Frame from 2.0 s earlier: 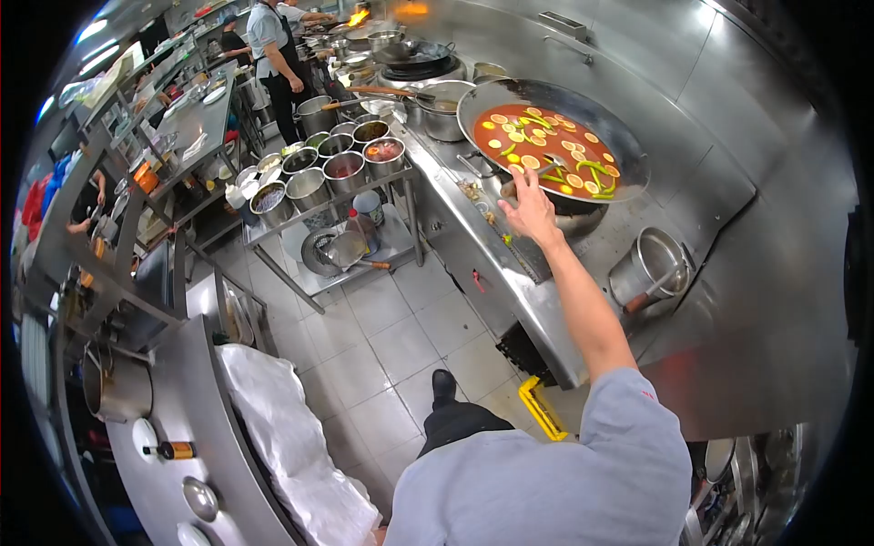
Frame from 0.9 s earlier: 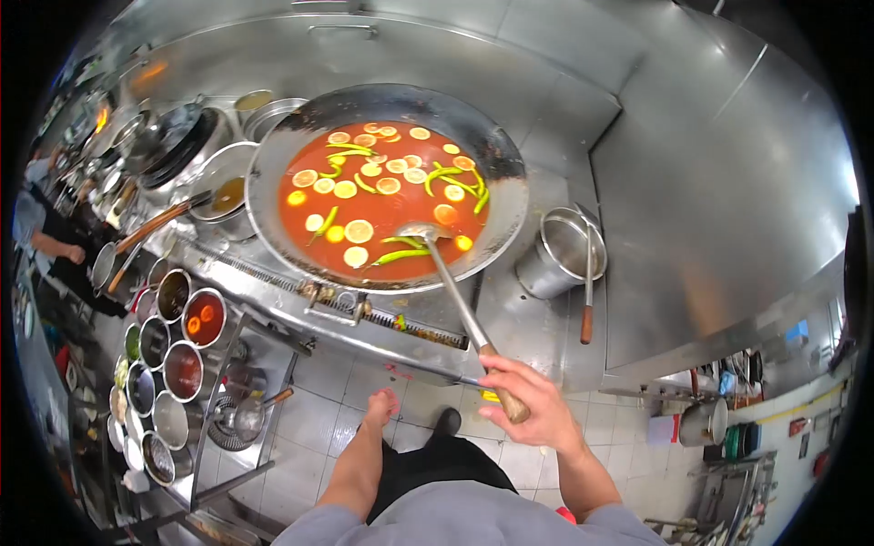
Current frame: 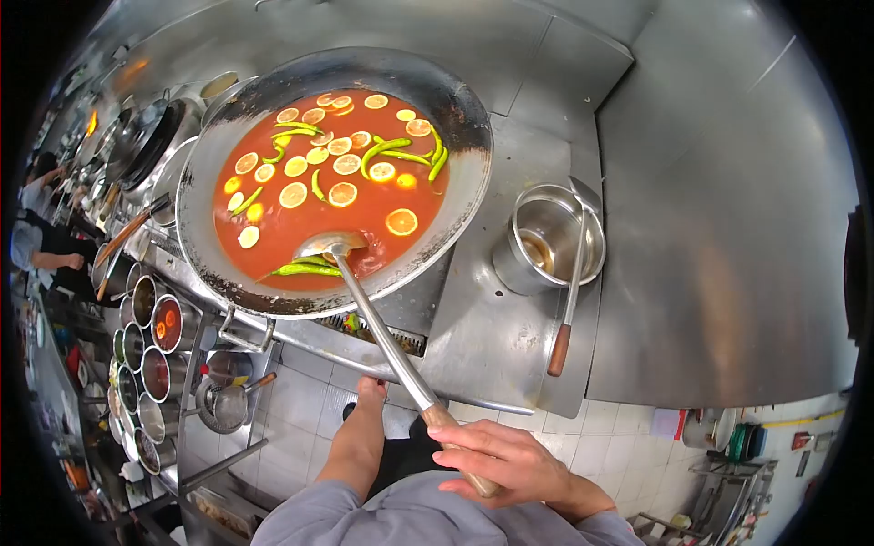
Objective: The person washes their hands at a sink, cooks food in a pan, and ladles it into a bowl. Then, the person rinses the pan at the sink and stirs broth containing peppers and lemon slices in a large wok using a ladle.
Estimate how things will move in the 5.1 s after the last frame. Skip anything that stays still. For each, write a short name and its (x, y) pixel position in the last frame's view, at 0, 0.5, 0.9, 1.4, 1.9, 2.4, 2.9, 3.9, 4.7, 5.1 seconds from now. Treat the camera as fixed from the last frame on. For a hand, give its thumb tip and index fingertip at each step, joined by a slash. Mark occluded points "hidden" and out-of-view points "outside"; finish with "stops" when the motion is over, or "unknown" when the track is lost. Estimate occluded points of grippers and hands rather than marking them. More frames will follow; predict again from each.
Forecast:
long steel ladle with wooden handle: (389, 348) (376, 338) (349, 336) (333, 316) (286, 250) (281, 181) (308, 179) (336, 296) (325, 183) (327, 146)
left hand: (371, 357)/(372, 358) (368, 360)/(369, 359) (369, 362)/(371, 359) (371, 357)/(376, 360) (333, 396)/(337, 400) (281, 492)/(282, 493) (274, 472)/(277, 471) (262, 444)/(265, 442) (300, 505)/(302, 505) (327, 518)/(329, 518)
right hand: (450, 483)/(443, 454) (443, 473)/(436, 443) (416, 474)/(411, 450) (416, 430)/(404, 391) (351, 332)/(345, 296) (321, 224)/(328, 206) (347, 220)/(360, 203) (420, 401)/(424, 362) (399, 224)/(398, 196) (380, 178)/(387, 165)

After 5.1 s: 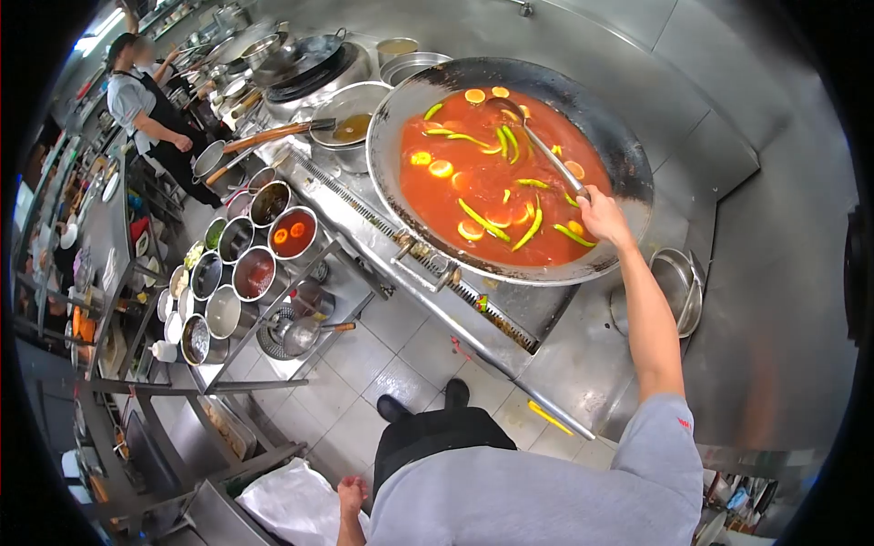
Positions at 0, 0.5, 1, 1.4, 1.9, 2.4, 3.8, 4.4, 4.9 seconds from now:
long steel ladle with wooden handle: (544, 150) (527, 194) (518, 274) (525, 301) (556, 295) (562, 208) (510, 260) (560, 309) (566, 244)
left hand: (358, 474)/(359, 474) (334, 468)/(336, 470) (294, 450)/(297, 450) (301, 438)/(303, 438) (306, 443)/(307, 443) (322, 450)/(323, 449) (304, 446)/(307, 445) (303, 425)/(306, 425) (309, 438)/(311, 438)
right hand: (583, 195)/(586, 187) (543, 205)/(543, 218) (550, 294)/(548, 309) (584, 378)/(583, 375) (610, 386)/(622, 360) (610, 272)/(618, 251) (538, 289)/(539, 302) (605, 410)/(619, 384) (611, 325)/(623, 295)

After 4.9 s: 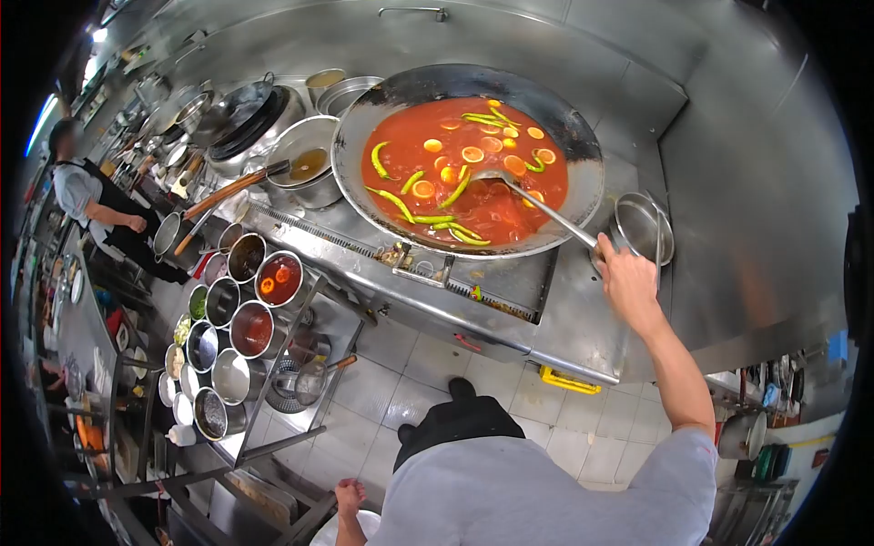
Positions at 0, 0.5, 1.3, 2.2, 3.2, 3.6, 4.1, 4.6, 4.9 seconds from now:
long steel ladle with wooden handle: (545, 209) (499, 150) (484, 232) (512, 261) (552, 272) (530, 202) (501, 155) (506, 184) (520, 215)
left hand: (354, 476)/(355, 476) (373, 489)/(374, 489) (363, 488)/(366, 486) (343, 486)/(346, 484) (352, 477)/(354, 475) (358, 493)/(363, 494) (369, 474)/(371, 475) (371, 488)/(373, 487) (358, 485)/(362, 485)
right hand: (605, 264)/(606, 236) (544, 189)/(546, 173) (523, 245)/(527, 261) (548, 359)/(542, 352) (616, 337)/(613, 306) (579, 255)/(576, 224) (529, 197)/(536, 185) (539, 227)/(547, 217) (555, 256)/(560, 246)

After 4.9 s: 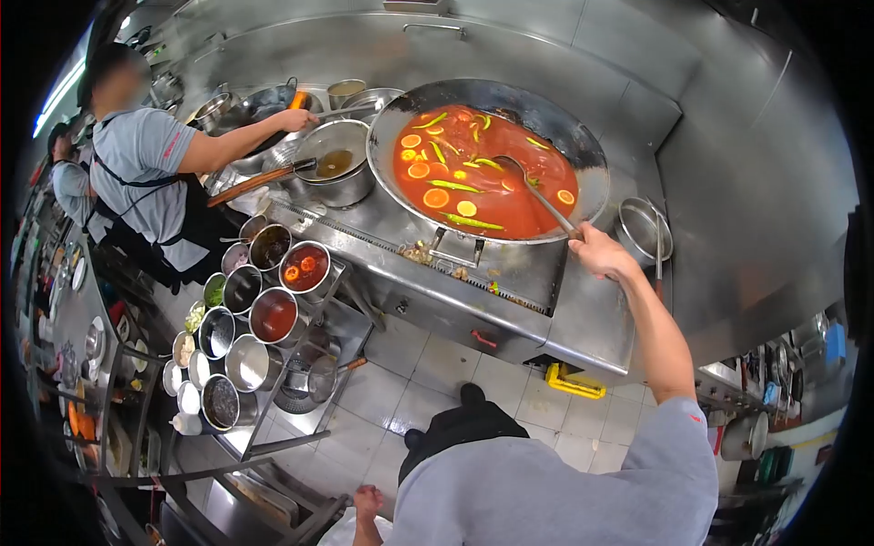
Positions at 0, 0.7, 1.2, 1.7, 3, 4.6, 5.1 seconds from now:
long steel ladle with wooden handle: (545, 202) (551, 226) (550, 231) (561, 252) (523, 155) hidden hidden
left hand: (372, 483)/(375, 483) (352, 475)/(356, 473) (352, 483)/(356, 484) (362, 479)/(365, 478) (452, 499)/(454, 498) unknown
right hand: (575, 236)/(579, 230) (588, 275)/(579, 280) (577, 307)/(574, 293) (603, 331)/(612, 303) (558, 185)/(556, 170) unknown

